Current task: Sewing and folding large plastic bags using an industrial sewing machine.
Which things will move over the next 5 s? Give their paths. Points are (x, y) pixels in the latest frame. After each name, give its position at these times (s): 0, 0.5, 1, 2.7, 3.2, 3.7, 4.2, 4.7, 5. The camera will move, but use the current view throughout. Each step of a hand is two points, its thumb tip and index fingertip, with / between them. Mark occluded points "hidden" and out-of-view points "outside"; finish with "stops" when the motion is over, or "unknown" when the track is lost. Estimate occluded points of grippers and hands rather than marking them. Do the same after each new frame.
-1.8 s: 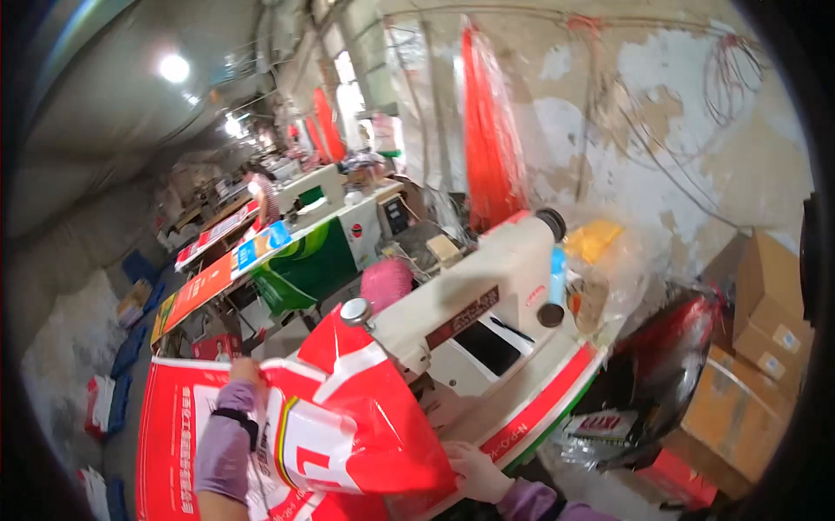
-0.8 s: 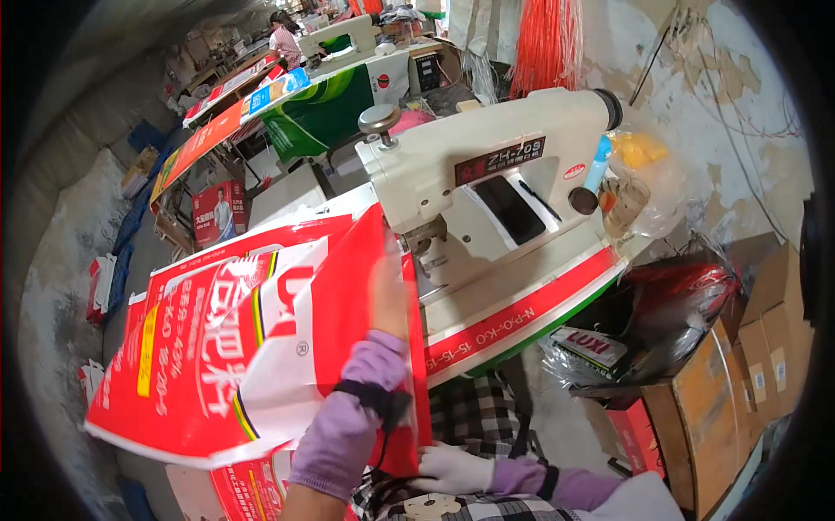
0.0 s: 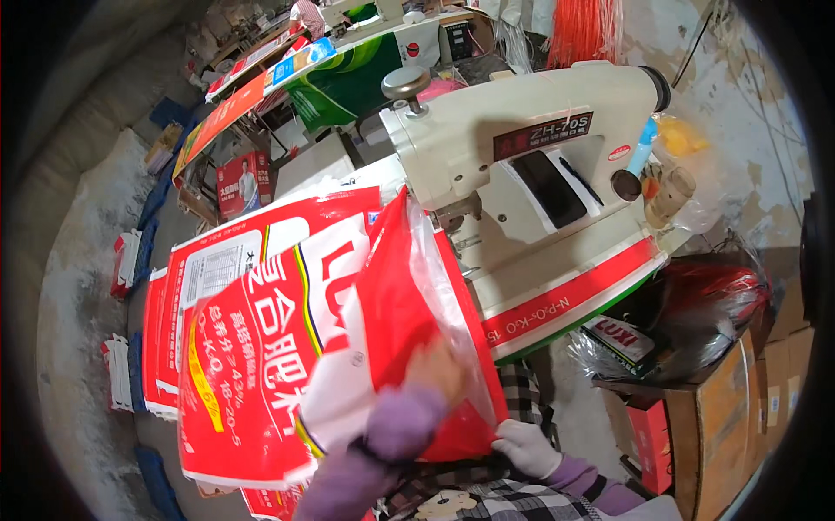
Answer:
red and white LUXI plastic bag: (320, 352) (284, 268) (246, 363) (243, 491) stops
red and white LUXI plastic bag: (228, 260) (228, 260) (228, 260) (248, 327) (248, 326) (249, 328) (245, 332) (244, 326) (239, 335)
left hand: (465, 378)/(461, 351) (267, 387)/(270, 359) (260, 485)/(274, 477) (425, 391)/(413, 373) (380, 377)/(381, 375) (367, 383)/(367, 377) (357, 394)/(360, 393) (349, 402)/(342, 406) (338, 389)/(341, 402)
right hand: (494, 447)/(496, 443) (400, 395)/(413, 390) (374, 335)/(376, 305) (431, 468)/(423, 461) (388, 371)/(398, 372) (377, 391)/(384, 386) (401, 380)/(404, 363) (356, 418)/(360, 410) (365, 444)/(361, 437)

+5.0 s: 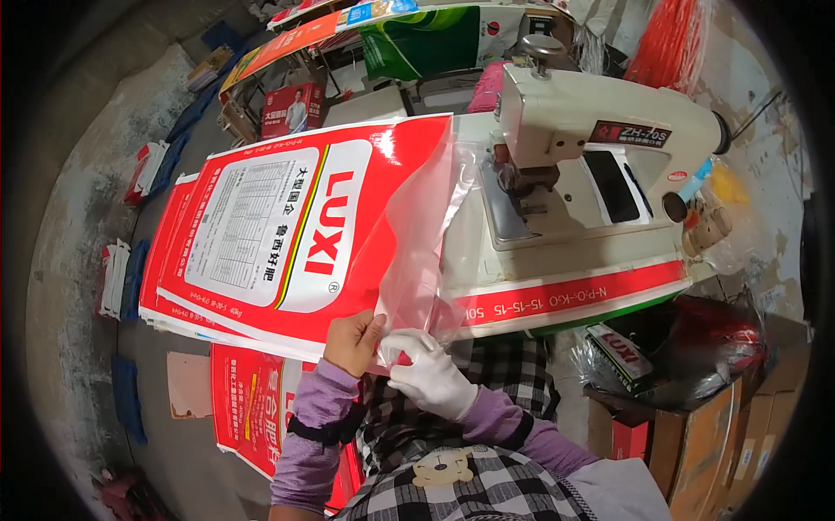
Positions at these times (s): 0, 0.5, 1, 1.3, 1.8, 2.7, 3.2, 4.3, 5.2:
red and white LUXI plastic bag: (294, 234) (309, 227) (304, 286) (303, 272) (298, 287) (403, 267) (393, 198) (404, 244) (418, 182)
left hand: (383, 317)/(378, 333) (382, 319)/(371, 326) (280, 457)/(281, 442) (280, 445)/(275, 443) (245, 443)/(236, 430) (472, 185)/(487, 186) (448, 235)/(446, 232) (474, 423)/(460, 416) (487, 361)/(480, 349)
right hand: (399, 381)/(397, 373) (374, 340)/(371, 334) (457, 255)/(458, 255) (499, 255)/(507, 243) (450, 270)/(449, 261) (536, 397)/(541, 377) (514, 297)/(515, 271) (491, 366)/(505, 327) (503, 259)/(523, 230)

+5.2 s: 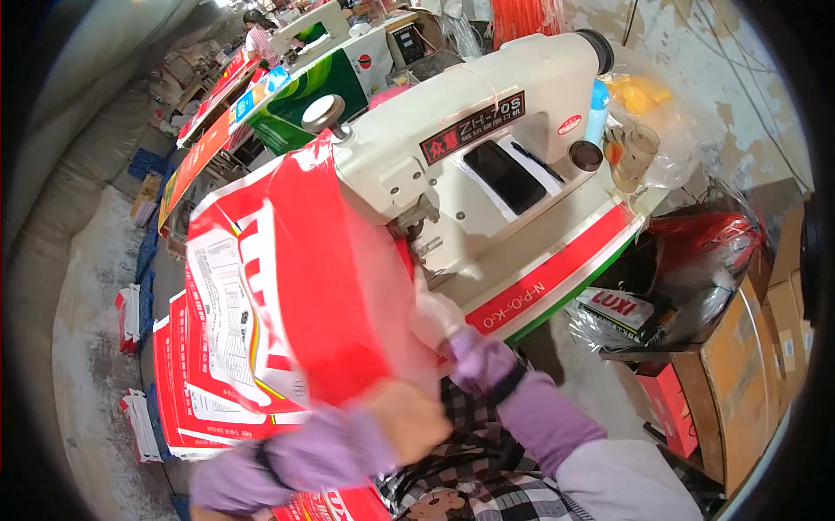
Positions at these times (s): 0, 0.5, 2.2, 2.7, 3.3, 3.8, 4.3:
red and white LUXI plastic bag: (294, 293) (271, 308) (251, 374) (266, 367) (264, 332) (238, 407) (253, 456)
left hand: (408, 427)/(400, 418) (454, 419)/(462, 402) (410, 292)/(392, 260) (430, 353)/(427, 320) (248, 441)/(246, 428) (233, 515)/(235, 504) outside
right hand: (419, 306)/(427, 268) (389, 284)/(394, 271) (432, 421)/(441, 416) (437, 430)/(446, 421) (415, 386)/(412, 373) (333, 488)/(346, 472) (341, 414)/(310, 408)

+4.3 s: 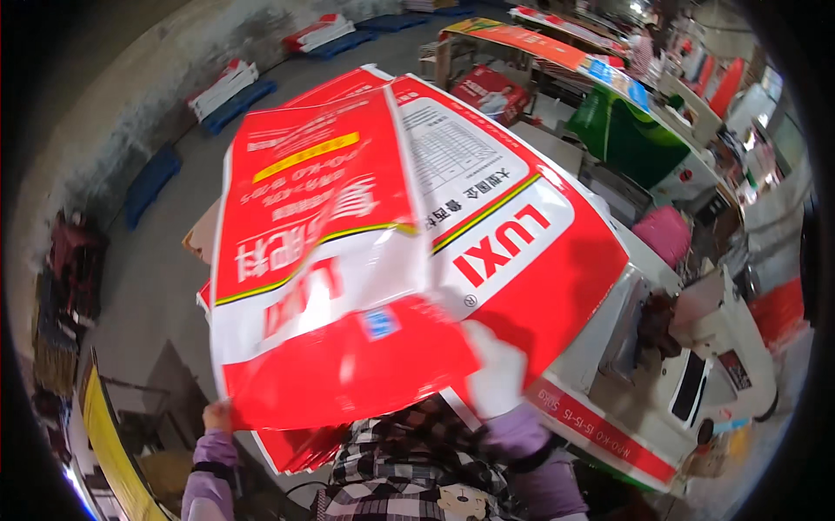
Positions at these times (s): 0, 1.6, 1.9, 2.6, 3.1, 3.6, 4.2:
red and white LUXI plastic bag: (326, 254) (329, 344) stops
red and white LUXI plastic bag: (489, 208) (423, 203) (433, 199) (441, 200) (437, 202) (437, 201) (390, 233)
left hand: (228, 401)/(229, 409) (418, 381)/(459, 366) (465, 392)/(486, 375) (519, 394)/(520, 390) (509, 368)/(510, 368) (488, 371)/(473, 372) (303, 402)/(318, 396)
right hand: (477, 359)/(468, 325) (518, 406)/(494, 387) (528, 400)/(513, 393) (537, 392)/(523, 395) (497, 394)/(513, 392) (483, 397)/(470, 390) (536, 350)/(546, 337)

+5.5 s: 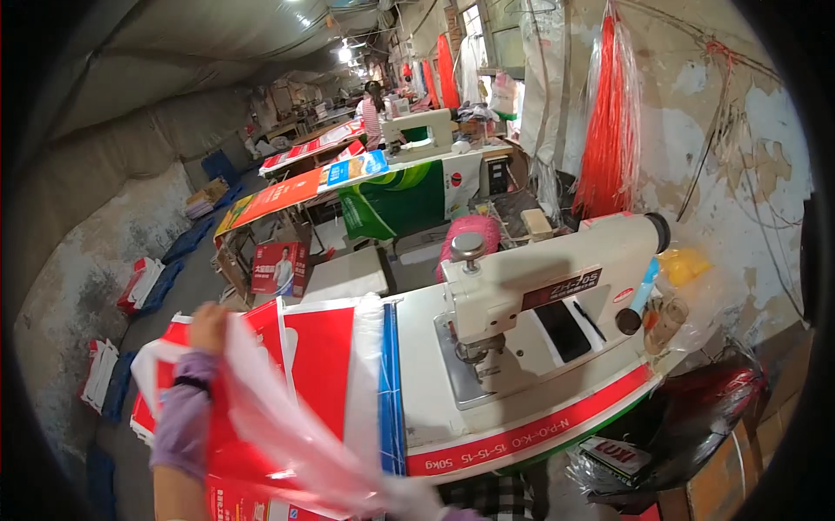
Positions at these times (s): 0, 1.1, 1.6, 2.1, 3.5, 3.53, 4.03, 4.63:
red and white LUXI plastic bag: (267, 423) (369, 442) (376, 447) (369, 330) (415, 381) (397, 373) (321, 388) (361, 413)
left hand: (211, 328)/(212, 325) (418, 347)/(424, 346) (423, 358)/(437, 361) (348, 391)/(350, 380) (413, 423)/(413, 408) (416, 435)/(416, 421) (465, 520)/(456, 505) outside
right hand: (375, 504)/(366, 489) (513, 502)/(508, 492) outside/(509, 517) (468, 410)/(465, 396) (466, 444)/(468, 418) (465, 429)/(465, 408) (457, 448)/(450, 430) (459, 423)/(482, 391)

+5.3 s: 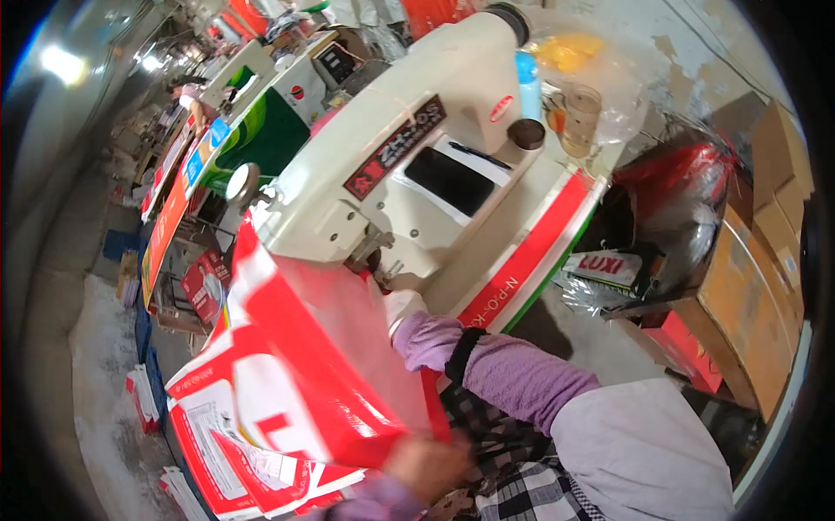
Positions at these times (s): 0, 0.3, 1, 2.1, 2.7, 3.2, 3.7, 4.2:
red and white LUXI plastic bag: (313, 384) (297, 337) (238, 385) (288, 410) (309, 409) (264, 343) (268, 442) outside
left hand: (432, 459)/(436, 441) (223, 361)/(197, 322) (149, 449)/(149, 444) (387, 298)/(380, 289) (381, 477)/(364, 460) (272, 455)/(264, 440) outside outside
right hand: (379, 311)/(369, 279) (410, 323)/(399, 290) (409, 426)/(392, 413) (442, 454)/(466, 448) (477, 413)/(478, 408) (373, 414)/(380, 402) (326, 381)/(304, 347) (377, 485)/(380, 487)

